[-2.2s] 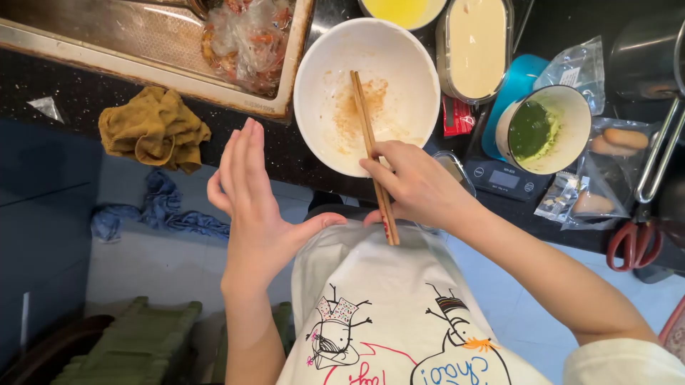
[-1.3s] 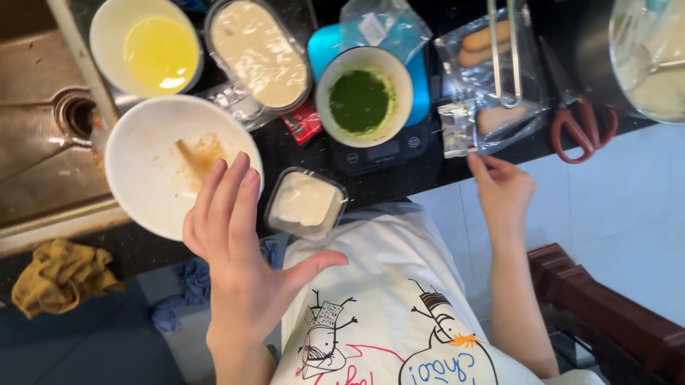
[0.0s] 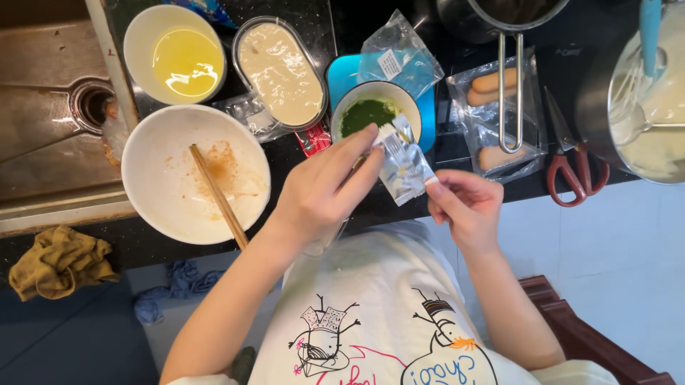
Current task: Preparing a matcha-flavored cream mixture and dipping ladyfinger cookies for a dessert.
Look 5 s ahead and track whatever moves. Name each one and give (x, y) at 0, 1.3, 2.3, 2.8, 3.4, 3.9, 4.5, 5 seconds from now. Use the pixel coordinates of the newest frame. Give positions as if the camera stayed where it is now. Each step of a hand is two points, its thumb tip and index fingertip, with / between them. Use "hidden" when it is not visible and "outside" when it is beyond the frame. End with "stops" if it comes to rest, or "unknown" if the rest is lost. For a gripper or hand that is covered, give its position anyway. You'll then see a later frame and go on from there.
small silver foil sachet: (404, 161) (383, 118) (396, 121) (393, 117) (390, 113) (395, 113) (395, 112) (390, 117)
left hand: (366, 166)/(376, 145) (339, 142)/(354, 119) (370, 126)/(378, 116) (370, 121)/(375, 120) (369, 118)/(368, 114) (364, 117)/(364, 119) (354, 117)/(348, 123) (341, 124)/(348, 123)
right hand: (435, 185)/(431, 179) (402, 132)/(403, 125) (401, 133)/(404, 128) (398, 134)/(398, 129) (395, 133)/(398, 128) (397, 132)/(399, 127) (399, 130)/(405, 127) (395, 135)/(399, 130)

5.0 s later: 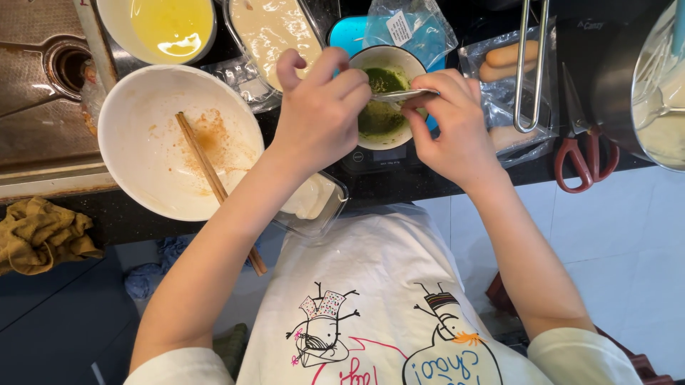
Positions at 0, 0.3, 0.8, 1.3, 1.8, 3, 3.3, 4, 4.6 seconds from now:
small silver foil sachet: (401, 96) (406, 92) (402, 93) (393, 96) (414, 81) outside outside outside outside
left hand: (349, 101)/(358, 99) (370, 98)/(367, 97) (368, 105)/(365, 104) (357, 100)/(356, 98) (355, 92)/(351, 49) outside outside outside outside
right hand: (406, 115)/(412, 110) (407, 113)/(415, 108) (404, 112)/(410, 106) (403, 113)/(407, 109) (408, 111)/(414, 107) outside outside outside (681, 110)/outside

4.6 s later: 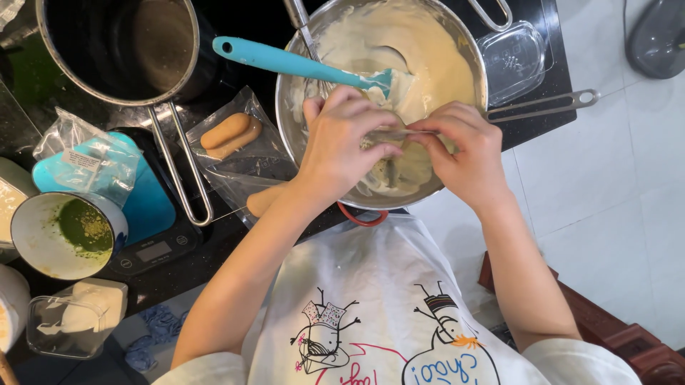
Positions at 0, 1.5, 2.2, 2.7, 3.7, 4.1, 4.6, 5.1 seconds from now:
small silver foil sachet: (398, 134) (418, 136) (398, 121) (394, 120) (406, 130) (412, 133) (414, 125) (415, 140)
left hand: (398, 152)/(392, 129) (380, 131)/(391, 130) (388, 126)/(381, 122) (377, 124)/(376, 129) (376, 134)/(388, 130) (397, 139)/(388, 132) (380, 126)/(398, 109) (407, 149)/(396, 137)
right hand: (416, 136)/(417, 125) (422, 142)/(422, 107) (414, 138)/(422, 109) (424, 129)/(427, 123) (420, 131)/(421, 122) (425, 129)/(422, 120) (429, 130)/(426, 117) (438, 144)/(439, 131)

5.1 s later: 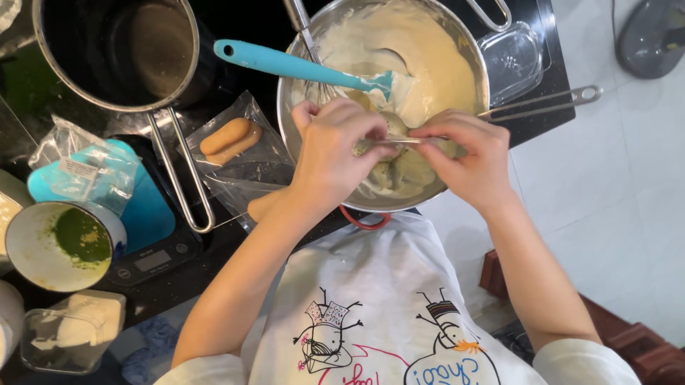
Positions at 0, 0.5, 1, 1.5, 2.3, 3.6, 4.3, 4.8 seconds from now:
small silver foil sachet: (398, 141) (425, 134) (412, 123) (421, 144) (410, 167) (394, 133) (423, 144) (434, 121)
left hand: (390, 150)/(379, 138) (392, 142)/(408, 124) (400, 136)/(393, 133) (396, 148)/(386, 150) (378, 152)/(389, 155) (387, 143)/(365, 143) (394, 173)/(398, 137) (412, 157)/(411, 118)
right hand: (420, 144)/(421, 132) (438, 137)/(436, 123) (428, 153)/(431, 140) (442, 150)/(442, 137) (431, 158)/(426, 146) (438, 147)/(439, 141) (455, 146)/(446, 135) (469, 158)/(457, 160)

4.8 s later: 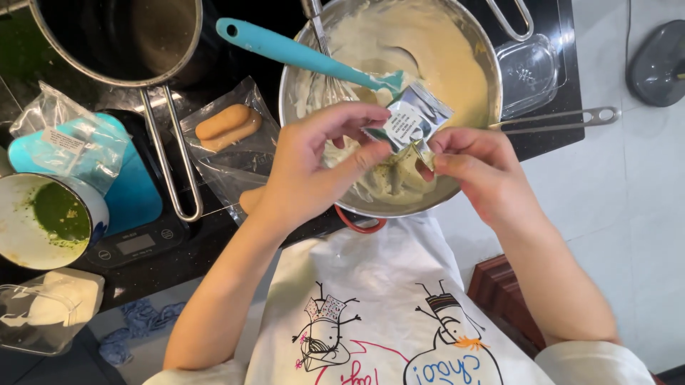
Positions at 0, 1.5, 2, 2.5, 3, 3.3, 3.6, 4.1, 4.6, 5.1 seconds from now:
small silver foil sachet: (410, 120) (403, 134) (406, 140) (411, 116) (404, 140) (400, 143) (394, 158) (375, 139) (302, 147) (225, 156)
long-handled metal spoon: (505, 125) (505, 125) (505, 125) (505, 125) (505, 125) (505, 125) (505, 125) (505, 125) (505, 125) (443, 140)
left hand: (382, 153)/(384, 113) (398, 125)/(401, 116) (405, 137)/(418, 90) (395, 141)/(403, 61) (415, 153)/(424, 71) (386, 145)/(405, 99) (391, 159)/(403, 135) (320, 188)/(259, 137) (214, 231)/(170, 208) (272, 206)/(254, 176)
right hand: (442, 161)/(431, 162) (415, 139)/(418, 121) (437, 123)/(442, 122) (433, 124)/(440, 116) (435, 135)/(433, 128) (430, 140)/(434, 135) (432, 144)/(429, 136) (420, 122)/(422, 106) (306, 159)/(303, 116) (489, 146)/(511, 124)

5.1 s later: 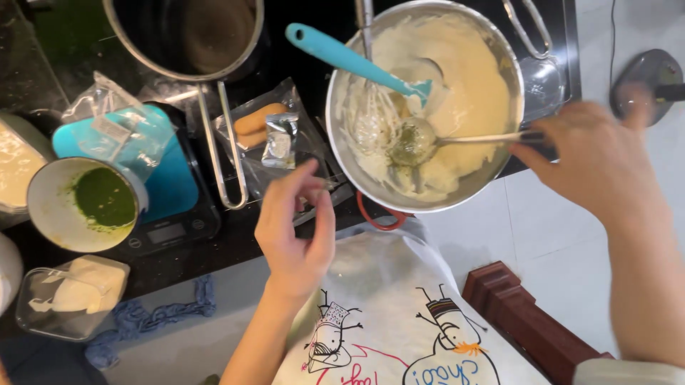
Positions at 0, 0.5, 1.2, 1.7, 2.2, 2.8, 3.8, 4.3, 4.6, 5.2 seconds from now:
long-handled metal spoon: (487, 139) (491, 169) (551, 132) (551, 132) (551, 132) (486, 169) (474, 159) (487, 177) (486, 184) (474, 191)
teal silicone spatula: (359, 64) (350, 79) (367, 29) (542, 51) (479, 99) (409, 116) (374, 133) (393, 146) (390, 144) (395, 97)
metal balloon whisk: (367, 45) (367, 45) (367, 45) (348, 88) (464, 119) (372, 133) (349, 159) (361, 175) (352, 180) (344, 184)
left hand: (321, 195)/(310, 164) (314, 63)/(260, 18) (388, 92)/(301, 12) (352, 10)/outside (526, 127)/(552, 17) (456, 115)/(429, 24) (407, 101)/(404, 42) (408, 131)/(410, 64) (401, 134)/(408, 74) (372, 135)/(385, 79)
right hand: (519, 150)/(541, 130) (500, 188)/(520, 177) (340, 52)/(346, 5) (502, 52)/(513, 42) (444, 122)/(437, 86) (528, 186)/(523, 199) (544, 212)/(521, 182) (541, 214)/(530, 204) (535, 209)/(522, 199) (549, 235)/(518, 204)

